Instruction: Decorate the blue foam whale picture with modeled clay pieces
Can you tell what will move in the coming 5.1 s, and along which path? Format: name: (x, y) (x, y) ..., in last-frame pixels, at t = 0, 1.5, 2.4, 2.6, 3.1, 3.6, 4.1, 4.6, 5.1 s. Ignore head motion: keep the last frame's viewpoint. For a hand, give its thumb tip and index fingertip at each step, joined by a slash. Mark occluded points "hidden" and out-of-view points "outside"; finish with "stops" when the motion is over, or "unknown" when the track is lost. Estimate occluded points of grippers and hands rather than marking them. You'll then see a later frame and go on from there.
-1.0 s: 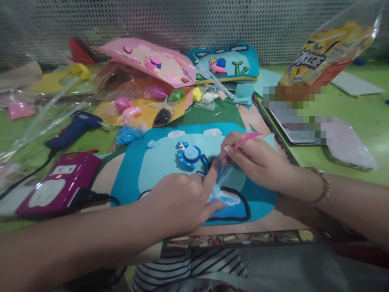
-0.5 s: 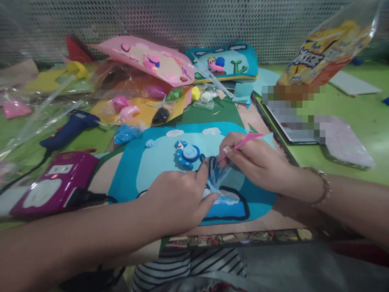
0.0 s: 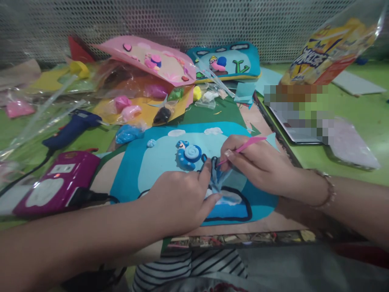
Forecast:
left hand: (216, 193)/(208, 163) (216, 195)/(207, 163) (217, 196)/(214, 169) (215, 194)/(212, 163) (216, 196)/(212, 168) (215, 196)/(211, 170) (215, 196)/(214, 170) stops

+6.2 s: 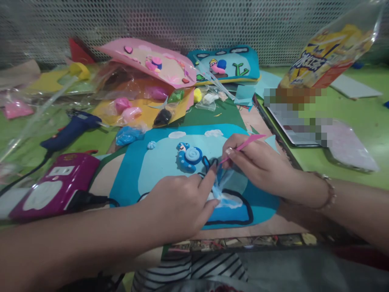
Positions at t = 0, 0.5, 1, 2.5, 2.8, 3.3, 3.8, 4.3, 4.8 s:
pink plastic sculpting tool: (241, 147) (241, 147) (240, 153) (241, 157) (240, 157) (240, 150) (240, 152) stops
left hand: (214, 199)/(214, 170) (218, 188)/(211, 160) (218, 189)/(211, 161) (217, 194)/(210, 165) stops

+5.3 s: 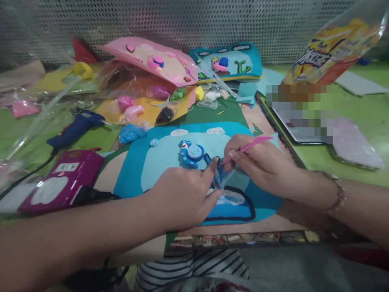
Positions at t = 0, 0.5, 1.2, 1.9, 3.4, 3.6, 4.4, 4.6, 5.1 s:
right hand: (231, 155)/(228, 166) (229, 159)/(228, 169) (230, 155)/(229, 167) (225, 160)/(228, 172) (232, 145)/(230, 158) (229, 149)/(228, 161) (230, 152)/(228, 165) (227, 157)/(228, 168) (228, 156)/(228, 168)

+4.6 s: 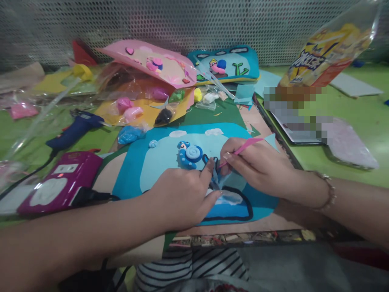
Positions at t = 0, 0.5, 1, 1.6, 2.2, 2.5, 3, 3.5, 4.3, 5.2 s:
right hand: (225, 157)/(225, 169) (225, 156)/(226, 169) (228, 151)/(227, 163) (229, 151)/(229, 166) (229, 150)/(227, 164) (230, 151)/(226, 165) (227, 156)/(227, 172) (229, 151)/(227, 165) (228, 153)/(225, 164) (226, 154)/(226, 166)

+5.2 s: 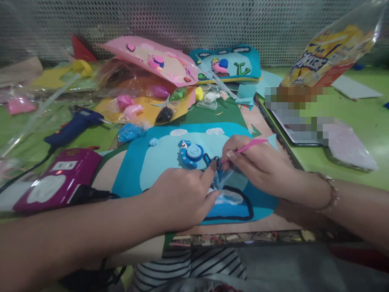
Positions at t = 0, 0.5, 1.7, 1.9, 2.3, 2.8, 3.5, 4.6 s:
pink plastic sculpting tool: (242, 149) (242, 153) (242, 153) (242, 153) (241, 146) (242, 142) (241, 143) (245, 141)
left hand: (216, 192)/(214, 163) (215, 192)/(213, 164) (215, 192)/(212, 166) (215, 193)/(213, 165) (216, 193)/(217, 166) (215, 192)/(212, 163) (219, 181)/(213, 158) (220, 191)/(217, 160)
right hand: (228, 154)/(228, 165) (227, 157)/(228, 169) (229, 157)/(229, 170) (229, 158)/(229, 170) (230, 149)/(228, 162) (230, 146)/(228, 158) (231, 147)/(229, 161) (232, 143)/(234, 158)

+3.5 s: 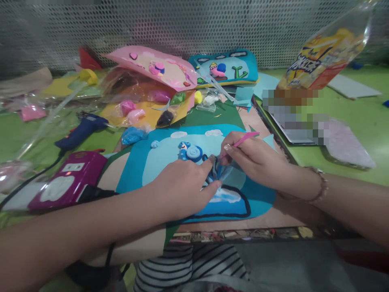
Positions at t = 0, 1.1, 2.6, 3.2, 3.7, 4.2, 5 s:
pink plastic sculpting tool: (238, 144) (241, 141) (241, 147) (235, 151) (229, 145) (239, 133) (227, 148)
blue foam picture with clay decorations: (196, 172) (196, 172) (196, 172) (196, 172) (196, 172) (194, 173) (200, 182)
left hand: (218, 181)/(212, 159) (219, 190)/(216, 160) (218, 208)/(218, 192) (216, 199)/(214, 192) (215, 197)/(213, 192) (226, 259)/(229, 207) (223, 250)/(234, 234)
right hand: (228, 147)/(226, 160) (229, 144)/(230, 158) (227, 151)/(223, 158) (223, 158)/(218, 167) (225, 148)/(215, 127) (236, 131)/(228, 148) (217, 141)/(217, 146)

